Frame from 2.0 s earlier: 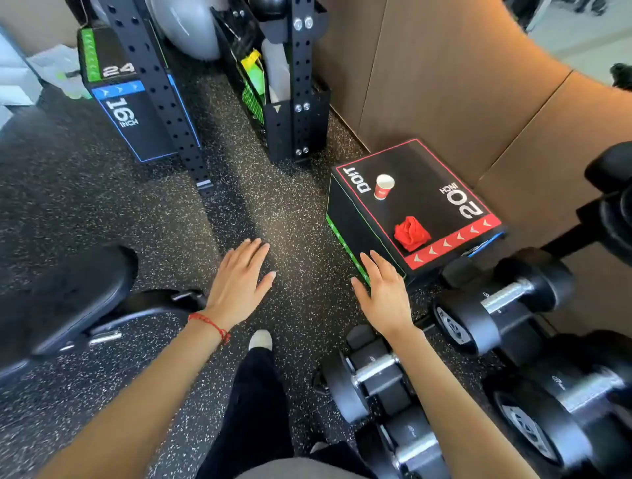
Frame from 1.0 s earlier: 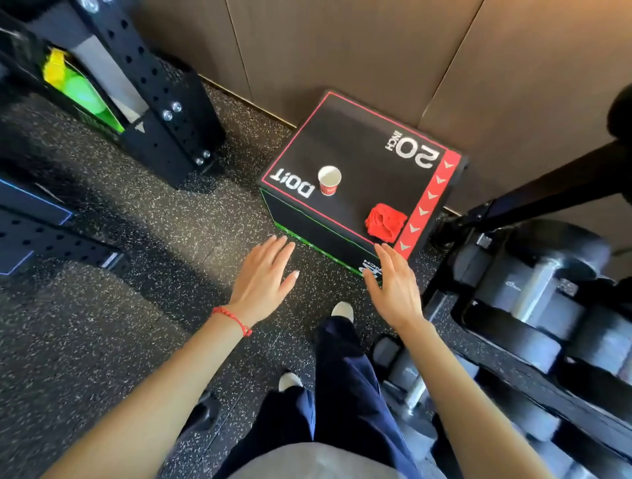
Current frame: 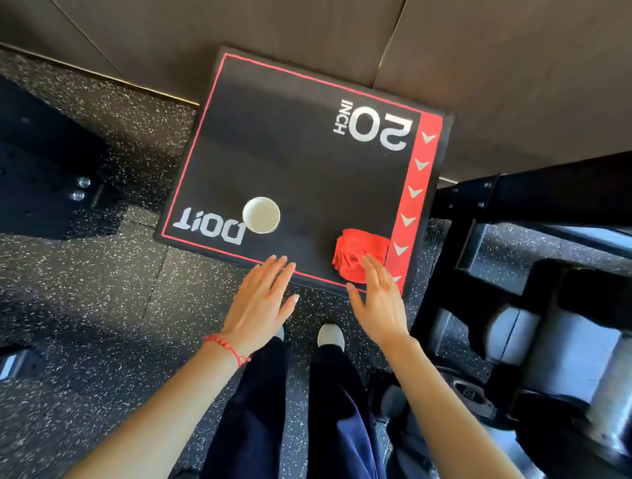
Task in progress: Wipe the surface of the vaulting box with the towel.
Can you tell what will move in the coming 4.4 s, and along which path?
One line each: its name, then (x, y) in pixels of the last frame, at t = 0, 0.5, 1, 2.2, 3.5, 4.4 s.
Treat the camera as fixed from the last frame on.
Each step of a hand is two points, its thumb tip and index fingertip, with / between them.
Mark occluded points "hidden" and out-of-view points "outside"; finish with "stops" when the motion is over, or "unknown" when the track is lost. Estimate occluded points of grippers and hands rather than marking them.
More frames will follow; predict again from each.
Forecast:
red towel: (360, 255) (360, 255) (360, 252) (348, 254) (323, 256) (304, 254)
left hand: (295, 292)/(286, 272) (306, 280)/(300, 263) (308, 283)/(304, 266) (301, 290)/(297, 272) (286, 290)/(281, 275) (262, 285)/(257, 271)
right hand: (349, 283)/(363, 256) (337, 261)/(353, 240) (341, 266)/(351, 240) (346, 266)/(351, 240) (304, 273)/(320, 249) (303, 264)/(304, 256)

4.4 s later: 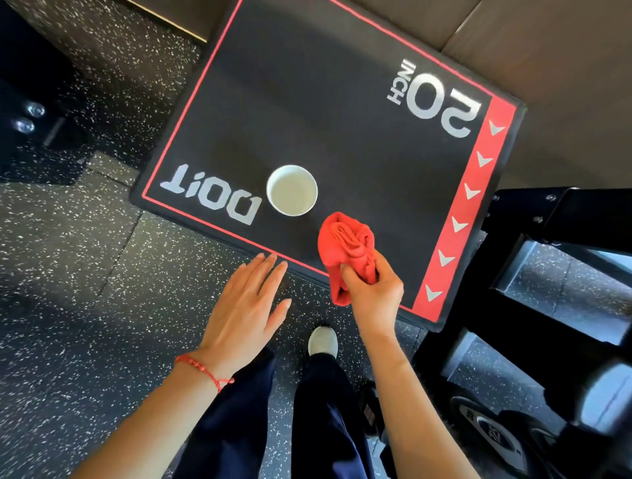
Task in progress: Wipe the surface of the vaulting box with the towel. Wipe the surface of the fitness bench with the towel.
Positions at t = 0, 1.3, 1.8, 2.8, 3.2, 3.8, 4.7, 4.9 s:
red towel: (347, 253) (256, 473) outside outside outside outside outside outside
left hand: (289, 288)/(278, 266) outside outside outside outside outside outside outside
right hand: (344, 265)/(350, 256) (256, 478)/outside outside outside outside outside outside outside

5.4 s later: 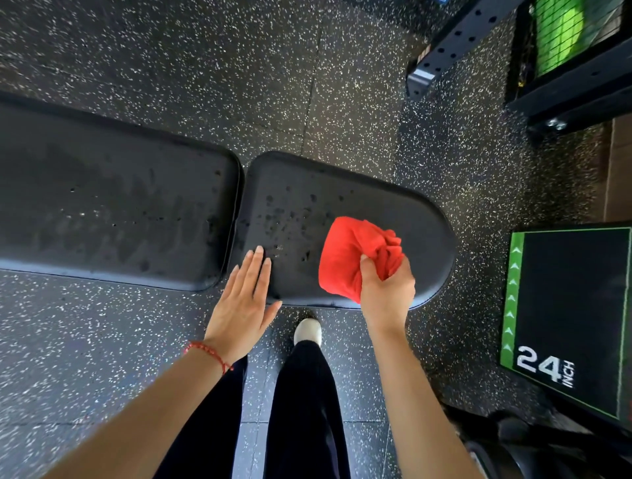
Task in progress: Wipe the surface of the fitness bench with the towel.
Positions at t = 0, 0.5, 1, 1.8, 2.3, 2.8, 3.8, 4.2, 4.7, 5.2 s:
red towel: (357, 257) (349, 236) (327, 209) (320, 202) (329, 221) (270, 217) (258, 259) (269, 255) (185, 211) (183, 199)
left hand: (277, 296)/(264, 259) (284, 292)/(259, 253) (281, 300)/(258, 255) (304, 270)/(252, 272) (308, 279)/(256, 276) (309, 280)/(255, 272) (287, 290)/(228, 286) (241, 295)/(200, 282) (130, 282)/(92, 231) (136, 285)/(90, 231)
right hand: (366, 254)/(378, 250) (363, 230)/(374, 222) (335, 193)/(345, 179) (317, 187)/(317, 171) (327, 211)/(317, 193) (263, 204)/(257, 189) (252, 243)/(247, 228) (267, 242)/(272, 233) (188, 206)/(207, 197) (170, 193)/(206, 189)

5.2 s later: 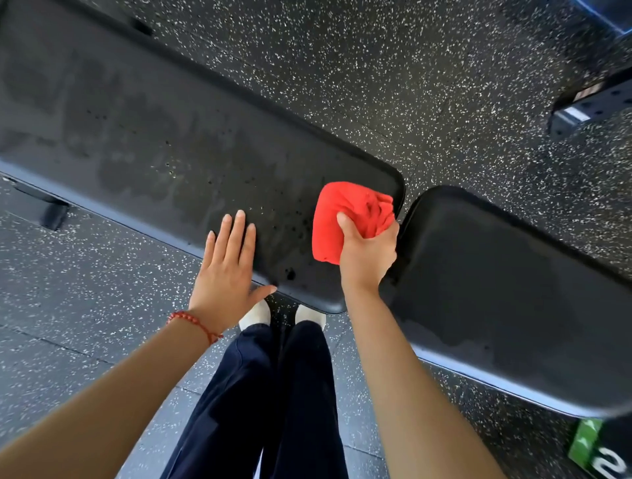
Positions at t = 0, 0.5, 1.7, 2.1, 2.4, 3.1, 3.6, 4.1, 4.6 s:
red towel: (350, 220) (329, 260) (299, 264) (301, 190) (281, 223) (284, 160) (240, 212) (238, 180) (220, 207)
left hand: (270, 290)/(247, 227) (265, 294)/(248, 229) (260, 292)/(245, 228) (205, 261)/(198, 194) (201, 259)/(193, 191) (202, 258)/(193, 192) (187, 253)/(184, 185) (171, 236)/(159, 167) (169, 236)/(159, 166)
right hand: (342, 212)/(373, 214) (319, 255)/(348, 256) (292, 259)/(318, 257) (295, 181)/(323, 185) (273, 218)/(298, 221) (277, 150)/(306, 158) (232, 201)/(261, 203) (231, 173)/(254, 179) (213, 197)/(240, 197)

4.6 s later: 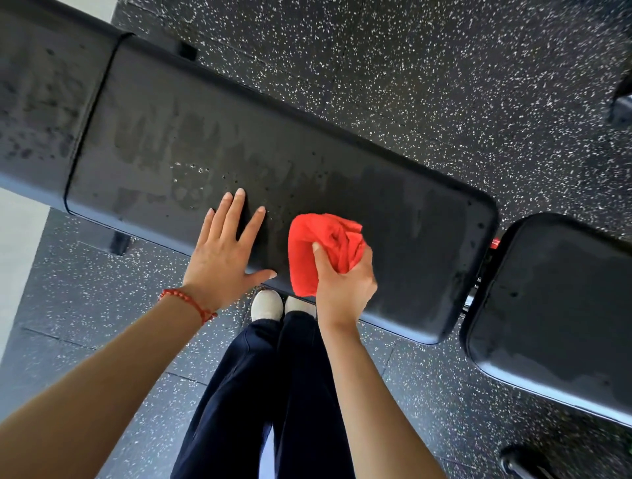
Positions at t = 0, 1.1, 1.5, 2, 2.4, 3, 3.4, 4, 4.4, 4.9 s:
red towel: (324, 251) (295, 190) (265, 207) (238, 192) (228, 174) (191, 176) (178, 143) (151, 118) (125, 123) (88, 153)
left hand: (267, 276)/(257, 210) (190, 255)/(169, 194) (195, 248)/(170, 195) (191, 252)/(170, 195) (158, 220)/(135, 172) (137, 212)/(118, 167) (140, 216)/(119, 168) (86, 196)/(67, 154) (85, 196)/(65, 152) (74, 195)/(63, 151)
right hand: (318, 242)/(342, 239) (288, 179)/(314, 184) (258, 202)/(281, 205) (230, 183)/(258, 182) (219, 169)/(245, 170) (179, 166)/(212, 162) (167, 138)/(195, 138) (138, 103)/(176, 101) (109, 116)/(149, 113) (75, 140)/(115, 137)

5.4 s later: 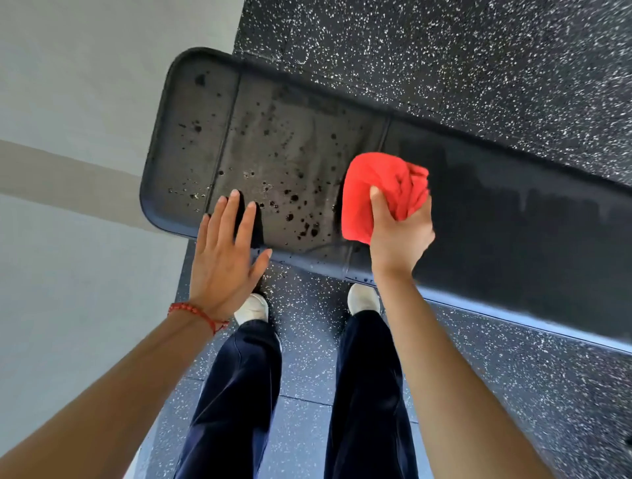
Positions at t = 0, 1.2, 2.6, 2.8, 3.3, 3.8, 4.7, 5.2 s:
red towel: (382, 194) (301, 229) (267, 137) (270, 94) (203, 211) (200, 76) (175, 221) (240, 257)
left hand: (268, 246)/(248, 205) (265, 245)/(245, 205) (200, 216)/(180, 165) (201, 217)/(180, 165) (183, 214)/(155, 164) (183, 223)/(157, 166) (175, 232)/(154, 170) (203, 243)/(196, 196)
right hand: (377, 185)/(397, 191) (296, 228)/(317, 214) (258, 124)/(287, 127) (261, 82)/(293, 87) (193, 206)/(224, 193) (188, 65)/(226, 62) (167, 218)/(199, 206) (236, 261)/(265, 246)

